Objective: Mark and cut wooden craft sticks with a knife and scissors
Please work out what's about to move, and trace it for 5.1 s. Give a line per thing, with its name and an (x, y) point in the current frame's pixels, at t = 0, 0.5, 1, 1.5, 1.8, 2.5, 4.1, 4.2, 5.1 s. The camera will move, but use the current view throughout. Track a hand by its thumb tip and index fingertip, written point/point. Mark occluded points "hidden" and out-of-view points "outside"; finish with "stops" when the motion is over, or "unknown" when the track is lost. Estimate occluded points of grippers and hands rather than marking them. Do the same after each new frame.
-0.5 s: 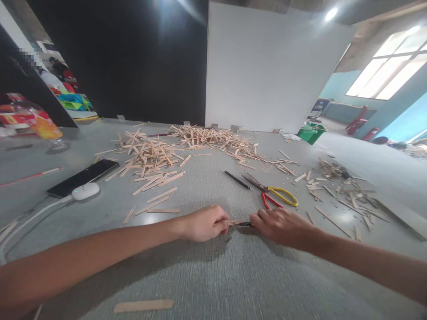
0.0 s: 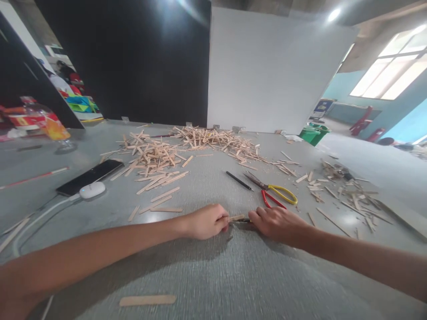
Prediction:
yellow and black utility knife: (254, 220) (251, 223) (256, 219) (261, 223) (258, 223) (263, 233) (247, 235) (248, 234) (254, 227)
marked wooden craft stick: (234, 218) (232, 217) (234, 214) (237, 207) (234, 207) (230, 199) (225, 200) stops
left hand: (228, 225)/(222, 235) (230, 222)/(223, 234) (230, 219)/(224, 235) (233, 223)/(241, 207) (237, 222)/(240, 209) (237, 222)/(234, 197) (228, 218)/(228, 198) stops
right hand: (256, 219)/(259, 226) (259, 218)/(259, 225) (262, 213)/(259, 218) (259, 228)/(269, 231) (256, 225)/(265, 231) (246, 227)/(255, 243) (241, 257)/(240, 247) unknown

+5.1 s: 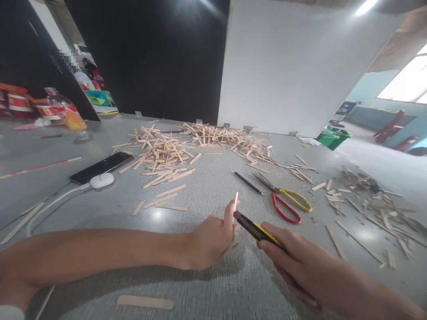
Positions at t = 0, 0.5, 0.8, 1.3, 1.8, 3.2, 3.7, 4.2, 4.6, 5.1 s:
yellow and black utility knife: (264, 236) (266, 235) (261, 245) (263, 240) (272, 234) (330, 209) (305, 205) (304, 214) (302, 207) (356, 220)
marked wooden craft stick: (235, 204) (237, 205) (236, 205) (235, 204) (241, 207) (237, 220) (249, 216) (255, 219) (250, 246) (242, 239)
left hand: (235, 224)/(237, 197) (234, 228)/(240, 201) (235, 225)/(239, 199) (231, 227)/(239, 203) (239, 230)/(246, 209) (266, 233)/(244, 227) (266, 232)/(258, 227) (261, 235)/(248, 239) (245, 252)/(239, 249) (248, 264)/(250, 235)
right hand: (252, 250)/(258, 263) (262, 243)/(268, 259) (255, 247)/(255, 256) (256, 240)/(262, 255) (266, 238)/(277, 254) (307, 204)/(327, 224) (296, 210)/(301, 203) (294, 216)/(297, 209) (284, 223)/(298, 236) (280, 208)/(278, 214)

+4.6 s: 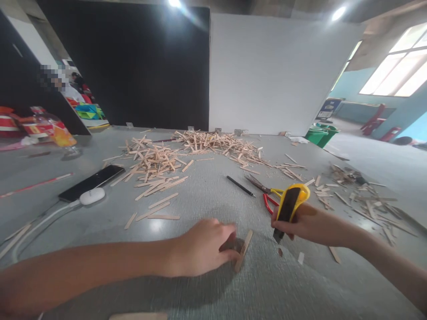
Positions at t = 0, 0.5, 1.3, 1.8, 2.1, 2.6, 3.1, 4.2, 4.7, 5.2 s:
yellow and black utility knife: (289, 206) (333, 215) (293, 209) (287, 213) (284, 215) stops
marked wooden craft stick: (244, 250) (236, 243) (236, 306) (223, 310) stops
plain wooden craft stick: (163, 217) (163, 217) (163, 217) (175, 214) (183, 212) (193, 210) (200, 228) (204, 219) (196, 211) (197, 183)
left hand: (238, 256)/(231, 253) (241, 268)/(242, 239) (217, 290)/(227, 289) unknown
right hand: (273, 223)/(288, 235) (266, 209)/(266, 215) (277, 200)/(272, 199) (284, 208)/(272, 199) (282, 204)/(271, 197) (278, 202)/(270, 198) (275, 200)/(270, 199) (281, 204)/(270, 197) stops

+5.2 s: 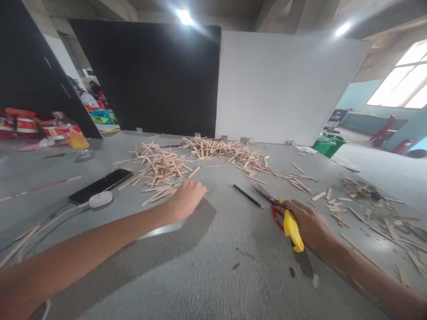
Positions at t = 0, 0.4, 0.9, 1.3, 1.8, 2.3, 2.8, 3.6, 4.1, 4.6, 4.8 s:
yellow and black utility knife: (292, 229) (291, 230) (287, 228) (294, 224) (290, 223) (288, 222) (289, 223) (295, 225) (331, 221) (310, 243) (313, 258)
marked wooden craft stick: outside outside outside outside outside outside outside (247, 260) (242, 249) (248, 256) (251, 256)
plain wooden craft stick: (204, 191) (242, 249) (215, 181) (280, 255) (229, 201) (202, 172) (217, 192) stops
left hand: (202, 201)/(200, 196) (224, 249)/(228, 252) (219, 196)/(218, 188) (248, 265)/(259, 257) unknown
right hand: (292, 217)/(280, 209) (289, 215)/(280, 210) (291, 218)/(280, 210) (284, 211)/(282, 214) (288, 217)/(281, 212) (287, 215)/(280, 211) (287, 214)/(281, 211) (286, 213)/(282, 212) (280, 212)/(280, 215) (262, 235)/(263, 247) (260, 242)/(261, 253)

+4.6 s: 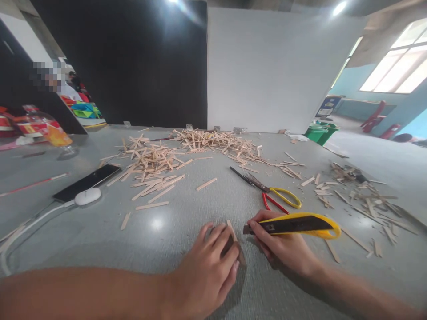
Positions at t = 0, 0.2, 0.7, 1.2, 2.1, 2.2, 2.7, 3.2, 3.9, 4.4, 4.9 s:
yellow and black utility knife: (294, 225) (297, 238) (300, 239) (298, 236) (297, 241) (298, 242) (300, 243) (299, 242) (302, 247) (301, 254) (302, 255)
marked wooden craft stick: (236, 241) (238, 241) (238, 240) (239, 245) (246, 247) (245, 248) (241, 250) (231, 247) (239, 250) (237, 253) (236, 254)
left hand: (237, 263)/(240, 250) (236, 263)/(243, 251) (221, 233)/(226, 239) (216, 238)/(223, 248) (244, 273)/(249, 254) (243, 275)/(251, 252) (241, 269)/(247, 260) (242, 265)/(239, 233) (244, 272)/(249, 230) (242, 275)/(253, 235) (242, 276)/(256, 236)
right hand: (249, 221)/(251, 232) (248, 228)/(250, 237) (249, 224)/(250, 234) (249, 224)/(249, 233) (248, 232)/(250, 242) (248, 232)/(249, 241) (248, 231)/(251, 244) (247, 231)/(252, 244) (248, 236)/(254, 250) (247, 242)/(250, 252) (247, 243)/(248, 251)

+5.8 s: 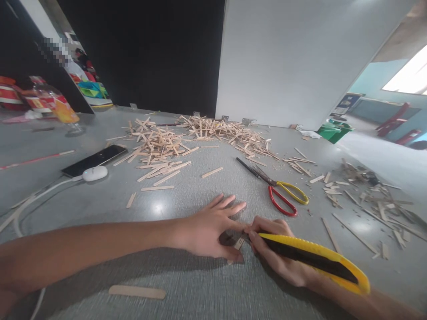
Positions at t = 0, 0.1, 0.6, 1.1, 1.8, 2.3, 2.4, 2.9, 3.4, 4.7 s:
yellow and black utility knife: (308, 255) (312, 263) (313, 258) (310, 253) (309, 253) (310, 257) (312, 267) (312, 261) (307, 249) (308, 256)

